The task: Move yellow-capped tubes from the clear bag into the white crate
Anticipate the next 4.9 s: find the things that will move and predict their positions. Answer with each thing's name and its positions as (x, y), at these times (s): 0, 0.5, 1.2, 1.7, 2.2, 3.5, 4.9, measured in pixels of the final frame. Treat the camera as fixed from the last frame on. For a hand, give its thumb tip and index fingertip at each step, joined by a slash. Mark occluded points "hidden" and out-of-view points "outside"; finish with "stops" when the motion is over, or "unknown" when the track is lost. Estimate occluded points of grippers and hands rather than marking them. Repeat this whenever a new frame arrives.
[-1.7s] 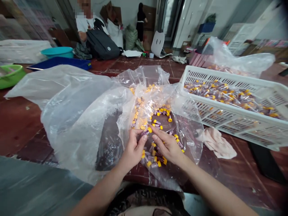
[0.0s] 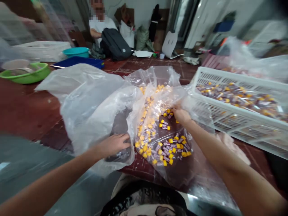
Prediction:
yellow-capped purple tube: hidden hidden (163, 127) (155, 131) (154, 132) hidden hidden
yellow-capped purple tube: hidden hidden (168, 120) (165, 123) (161, 133) hidden hidden
left hand: (124, 146)/(130, 147) (134, 139)/(133, 133) (163, 138)/(163, 134) (165, 139)/(164, 134) (166, 140)/(165, 134) unknown
right hand: (175, 112)/(173, 112) (168, 113)/(170, 111) (168, 128)/(167, 128) (170, 126)/(165, 123) (157, 151)/(156, 122) (221, 142)/(227, 134) (157, 126)/(155, 127)

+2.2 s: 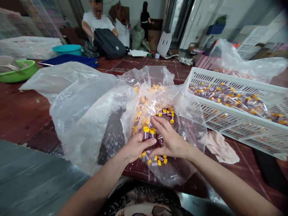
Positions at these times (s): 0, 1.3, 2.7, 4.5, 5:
right hand: (149, 153)/(147, 123) (211, 140)/(216, 132) (151, 126)/(149, 127) unknown

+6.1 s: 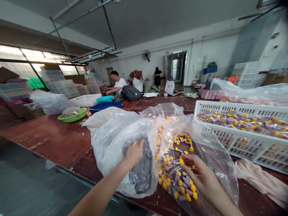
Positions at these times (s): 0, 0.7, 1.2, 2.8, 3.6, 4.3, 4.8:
yellow-capped purple tube: (181, 161) (176, 164) (188, 168) hidden hidden hidden hidden
yellow-capped purple tube: hidden hidden hidden (178, 153) (241, 103) hidden hidden
left hand: (141, 150)/(144, 143) (175, 170)/(173, 168) (193, 172)/(192, 174) (178, 157)/(177, 151) (144, 143)/(143, 140) (157, 153)/(159, 153) (167, 152)/(169, 154)
right hand: (183, 166)/(182, 158) (184, 174)/(177, 163) (187, 187)/(187, 162) (183, 157)/(178, 147) (234, 109)/(240, 96) (189, 147)/(190, 150) (192, 151)/(194, 152)

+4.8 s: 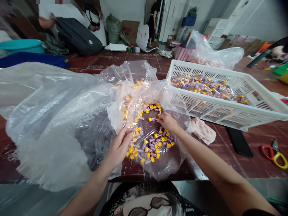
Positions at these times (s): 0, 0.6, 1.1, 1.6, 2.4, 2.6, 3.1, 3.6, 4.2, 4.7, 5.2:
yellow-capped purple tube: hidden hidden hidden hidden (144, 132) (147, 133) (211, 76) hidden hidden hidden hidden
left hand: (131, 133)/(133, 133) (137, 133)/(138, 132) (143, 135)/(146, 133) (100, 135)/(104, 132) (139, 141)/(142, 137) (146, 138)/(147, 134) (118, 130)/(114, 123) (91, 146)/(92, 142) (86, 146)/(90, 143) (84, 142)/(92, 137) (88, 148)/(94, 140)
right hand: (158, 119)/(159, 120) (141, 117)/(139, 118) (149, 135)/(141, 128) unknown

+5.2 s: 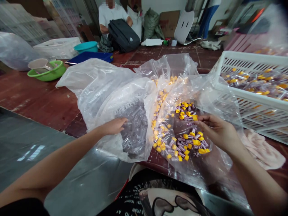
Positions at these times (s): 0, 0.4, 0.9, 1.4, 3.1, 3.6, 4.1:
yellow-capped purple tube: (191, 118) (192, 117) (181, 118) (174, 118) hidden hidden hidden
clear plastic tube cover: hidden (126, 120) (169, 127) (174, 122) hidden hidden hidden
left hand: (123, 129)/(128, 124) (132, 123)/(134, 120) (177, 135)/(179, 133) (190, 125)/(186, 124) (127, 119)/(131, 118) (137, 123)/(132, 121) (134, 125)/(132, 121)
right hand: (194, 123)/(195, 121) (195, 122)/(196, 120) (189, 123)/(187, 122) (173, 145)/(176, 107) (204, 103)/(206, 87) (198, 102)/(195, 103) (189, 103)/(187, 103)

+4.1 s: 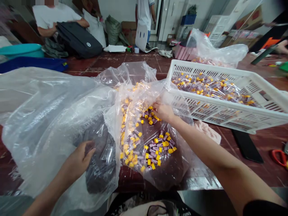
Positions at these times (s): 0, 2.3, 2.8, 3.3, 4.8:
clear plastic tube cover: hidden hidden hidden (87, 151) (144, 138)
left hand: (97, 149)/(96, 143) (96, 135)/(104, 135) (102, 135)/(107, 134) (97, 153)/(97, 145) (155, 140)/(153, 138)
right hand: (153, 110)/(153, 109) (167, 110)/(171, 87) (153, 113)/(151, 114) (149, 114)/(145, 115) (149, 159)/(144, 123)

